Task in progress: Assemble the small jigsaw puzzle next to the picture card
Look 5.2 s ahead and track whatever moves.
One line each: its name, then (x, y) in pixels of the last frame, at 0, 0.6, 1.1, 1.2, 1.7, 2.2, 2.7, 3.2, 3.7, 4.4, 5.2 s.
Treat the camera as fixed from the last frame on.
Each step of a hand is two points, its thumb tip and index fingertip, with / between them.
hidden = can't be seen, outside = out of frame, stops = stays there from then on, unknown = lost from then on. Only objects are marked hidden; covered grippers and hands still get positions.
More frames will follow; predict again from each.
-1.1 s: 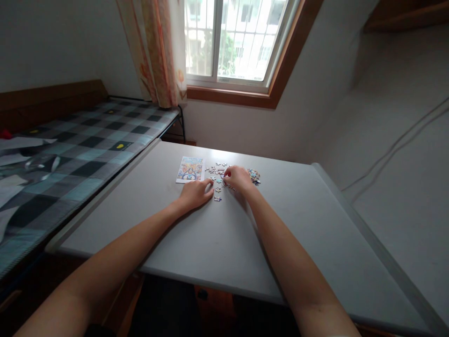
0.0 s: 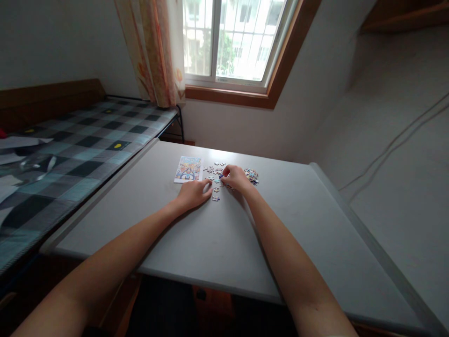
small blue jigsaw piece: (222, 177) (225, 174) (233, 181) (229, 184) (225, 188) stops
left hand: (211, 190)/(210, 184) (211, 187)/(211, 182) (216, 189)/(217, 182) (218, 190)/(218, 184) (218, 192)/(218, 190) stops
right hand: (223, 179)/(222, 176) (225, 177)/(226, 175) (235, 184)/(235, 183) (233, 185)/(232, 185) (229, 188)/(225, 191) (226, 190)/(223, 194) stops

